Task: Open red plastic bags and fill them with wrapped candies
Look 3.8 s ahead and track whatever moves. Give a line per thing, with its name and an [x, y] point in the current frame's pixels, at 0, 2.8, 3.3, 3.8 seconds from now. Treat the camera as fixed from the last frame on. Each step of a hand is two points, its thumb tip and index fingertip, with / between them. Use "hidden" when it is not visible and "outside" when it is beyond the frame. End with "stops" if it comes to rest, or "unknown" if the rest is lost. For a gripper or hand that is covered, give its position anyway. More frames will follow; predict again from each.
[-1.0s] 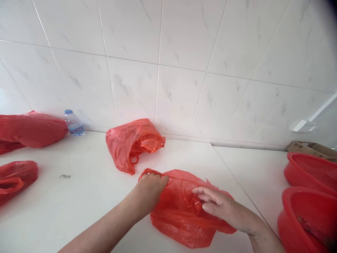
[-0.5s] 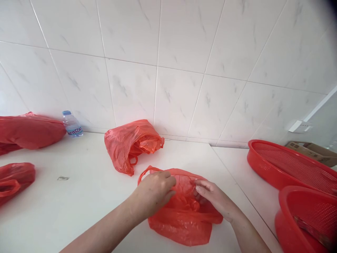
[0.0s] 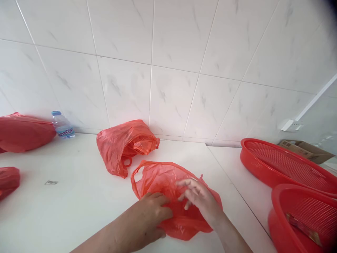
red plastic bag: [174, 197] [171, 201] [171, 201] [174, 204]
left hand: [163, 232]/[167, 230] [140, 176]/[140, 171] [142, 177]/[142, 172] [144, 181]/[142, 172]

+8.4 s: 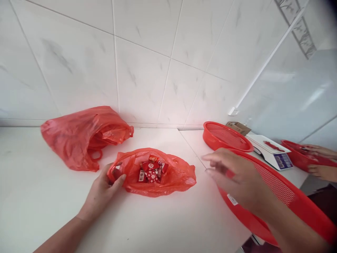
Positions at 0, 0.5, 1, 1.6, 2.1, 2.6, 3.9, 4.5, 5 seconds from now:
red plastic bag: [154, 173] [155, 175] [150, 159] [145, 174] [158, 192] [148, 186] [146, 183] [139, 179] [139, 176]
handful of wrapped candies: [152, 171] [152, 171] [141, 153] [144, 166] [156, 186] hidden hidden hidden hidden
left hand: [125, 174]/[121, 163] [126, 172]/[118, 156] [114, 145]/[110, 135] [81, 134]/[84, 142] [77, 234]/[82, 173] [151, 179]/[150, 173] [151, 175]/[151, 172] [139, 171]/[138, 169] [129, 160]/[131, 161]
right hand: [208, 167]/[202, 161] [181, 180]/[190, 163] [182, 147]/[181, 146] [192, 139]/[194, 139] [211, 163]/[199, 146] [154, 167]/[151, 164] unknown

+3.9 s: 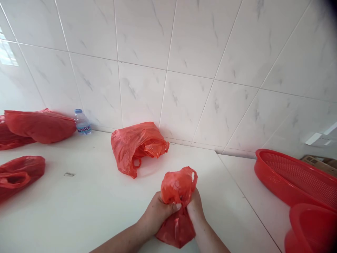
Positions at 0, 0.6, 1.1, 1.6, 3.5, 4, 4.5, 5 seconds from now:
red plastic bag: [177, 211] [170, 201] [171, 197] [182, 201] [183, 205] [181, 209] [180, 205] [180, 205]
left hand: [183, 203]/[183, 198] [171, 192]/[170, 189] [163, 176]/[165, 177] [176, 179]/[174, 181] unknown

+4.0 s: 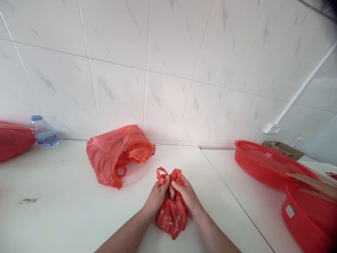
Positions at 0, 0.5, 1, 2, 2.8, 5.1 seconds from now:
red plastic bag: [172, 211] [170, 207] [173, 206] [174, 206] [177, 210] [33, 193]
left hand: [170, 176]/[172, 196] [173, 181]/[175, 182] [169, 177]/[173, 184] [175, 187]/[175, 184] [172, 181]/[178, 178] [37, 221]/[52, 194]
right hand: [174, 179]/[172, 183] [170, 187]/[170, 174] [171, 186]/[171, 181] [173, 190]/[173, 183] [177, 184]/[175, 181] [181, 178]/[178, 176]

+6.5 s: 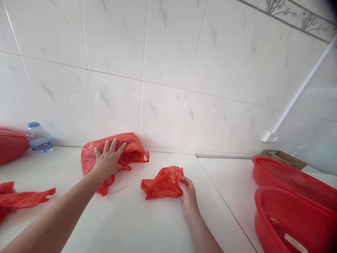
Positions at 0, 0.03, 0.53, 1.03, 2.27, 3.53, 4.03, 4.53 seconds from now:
red plastic bag: [164, 183] [165, 185] [163, 202] [161, 181] [173, 186] [158, 218] [166, 234] [166, 236]
left hand: [121, 161]/[125, 143] [124, 161]/[127, 144] [159, 192]/[159, 180] unknown
right hand: [180, 182]/[180, 177] [181, 183]/[181, 177] [181, 188]/[181, 177] [160, 195]/[160, 187] [208, 173]/[209, 166] unknown

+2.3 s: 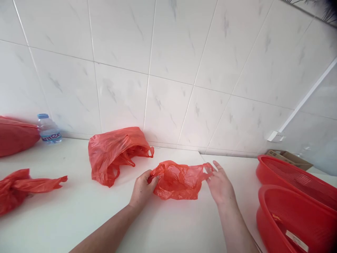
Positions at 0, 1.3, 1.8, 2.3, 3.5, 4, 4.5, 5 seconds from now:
red plastic bag: [178, 181] [164, 208] [172, 224] [172, 225] [179, 226] [173, 231] [174, 231] [172, 223]
left hand: [157, 177]/[154, 183] [173, 207]/[167, 204] [160, 220]/[165, 216] [164, 220]/[177, 223] [164, 238]/[168, 239] [149, 195]/[155, 190] [161, 212]/[164, 208] [157, 204]/[157, 202]

